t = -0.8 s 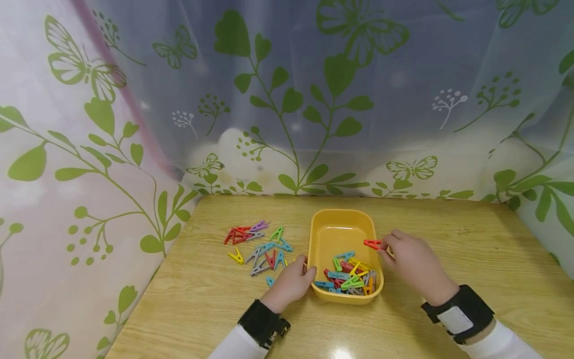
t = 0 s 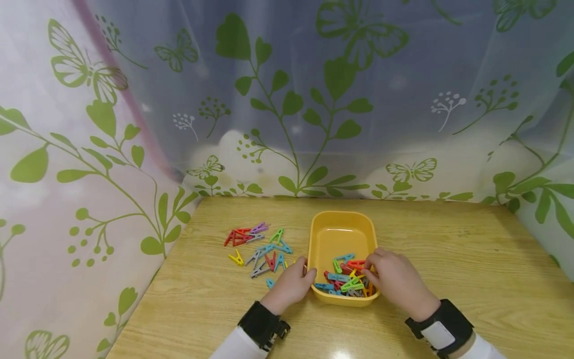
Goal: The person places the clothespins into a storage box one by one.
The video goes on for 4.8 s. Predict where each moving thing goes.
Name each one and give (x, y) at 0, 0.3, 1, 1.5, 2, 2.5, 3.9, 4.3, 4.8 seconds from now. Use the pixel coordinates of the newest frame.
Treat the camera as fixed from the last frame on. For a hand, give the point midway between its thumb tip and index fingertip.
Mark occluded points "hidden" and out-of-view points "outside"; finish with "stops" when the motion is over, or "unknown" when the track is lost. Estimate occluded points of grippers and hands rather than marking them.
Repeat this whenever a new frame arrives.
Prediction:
blue clothespin: (270, 283) (270, 283) (270, 283) (270, 283) (270, 283) hidden hidden (314, 259) (326, 274)
left hand: (314, 264) (313, 264) (313, 264) (313, 264) (313, 264) (304, 256) (287, 256) (313, 253) (324, 266)
right hand: (361, 267) (360, 268) (363, 246) (369, 245) stops

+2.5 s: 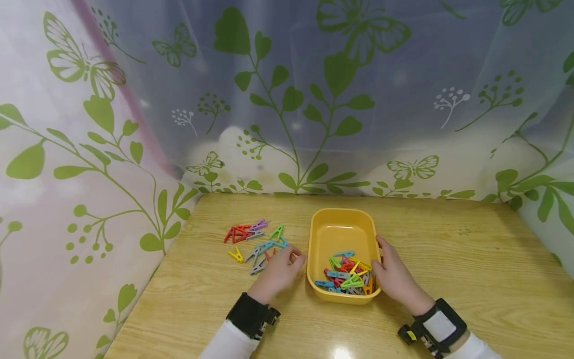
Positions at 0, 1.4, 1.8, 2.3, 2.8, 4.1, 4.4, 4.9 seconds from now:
blue clothespin: hidden hidden (314, 257) (326, 272) (328, 274) (325, 283) stops
left hand: (304, 253) (286, 253) (313, 250) (324, 264) (324, 270) (253, 229) (236, 228) (229, 233)

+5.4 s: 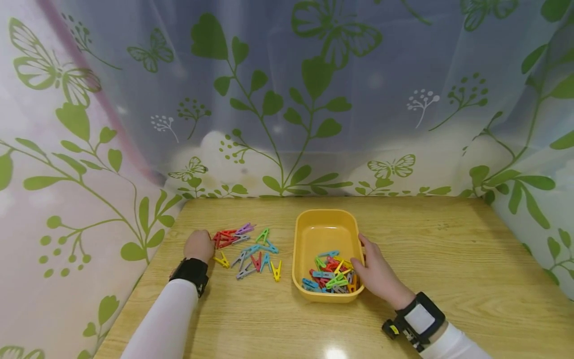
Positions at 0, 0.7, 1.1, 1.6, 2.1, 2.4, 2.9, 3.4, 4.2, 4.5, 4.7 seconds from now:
dark red clothespin: (217, 238) (216, 229) (253, 219) (304, 246) (310, 268) stops
left hand: (216, 241) (217, 232) (252, 222) (297, 245) (303, 265) (302, 267) (302, 262) (257, 230) (224, 240) stops

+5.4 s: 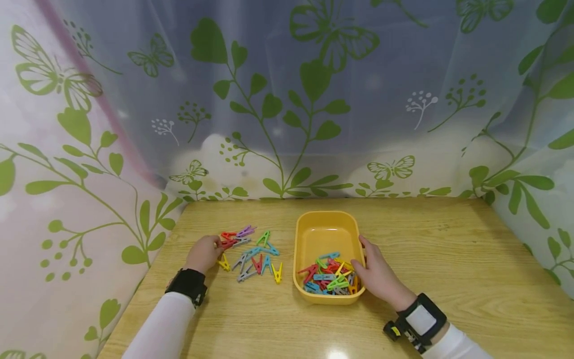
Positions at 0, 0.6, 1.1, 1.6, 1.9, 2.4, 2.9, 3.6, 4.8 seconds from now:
dark red clothespin: (229, 243) (233, 227) (277, 231) (307, 255) (316, 264) (316, 268) (317, 270) (312, 270) (312, 270)
left hand: (226, 247) (231, 232) (272, 237) (298, 257) (306, 266) (309, 270) (308, 273) (281, 248) (219, 259)

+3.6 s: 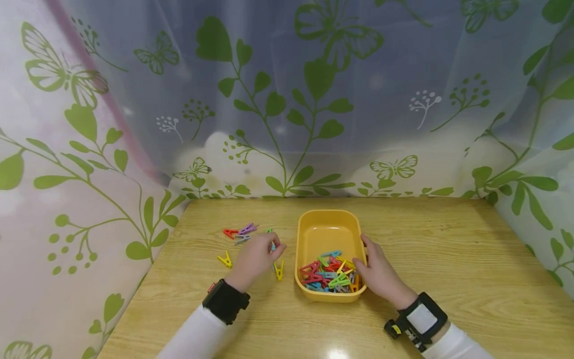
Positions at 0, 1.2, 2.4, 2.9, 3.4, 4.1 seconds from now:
yellow clothespin: (225, 260) (225, 260) (265, 236) (307, 254) (317, 266) (313, 268)
left hand: (283, 246) (222, 256) (260, 239) (300, 253) (311, 260) (278, 241)

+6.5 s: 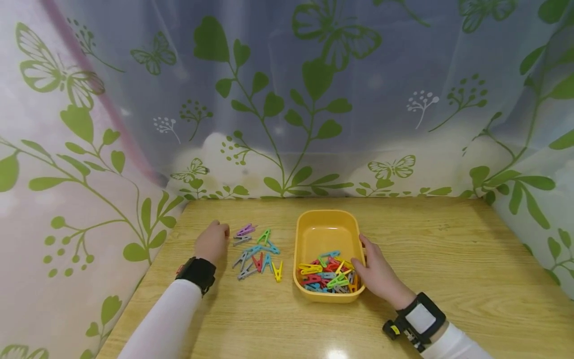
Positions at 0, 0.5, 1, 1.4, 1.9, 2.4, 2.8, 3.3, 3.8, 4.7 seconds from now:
orange-red clothespin: (227, 235) (257, 231) hidden hidden hidden hidden (310, 267) stops
left hand: (230, 234) (259, 231) (294, 244) (312, 259) (316, 266) (315, 268) (301, 253) (254, 239) (238, 256) (234, 260)

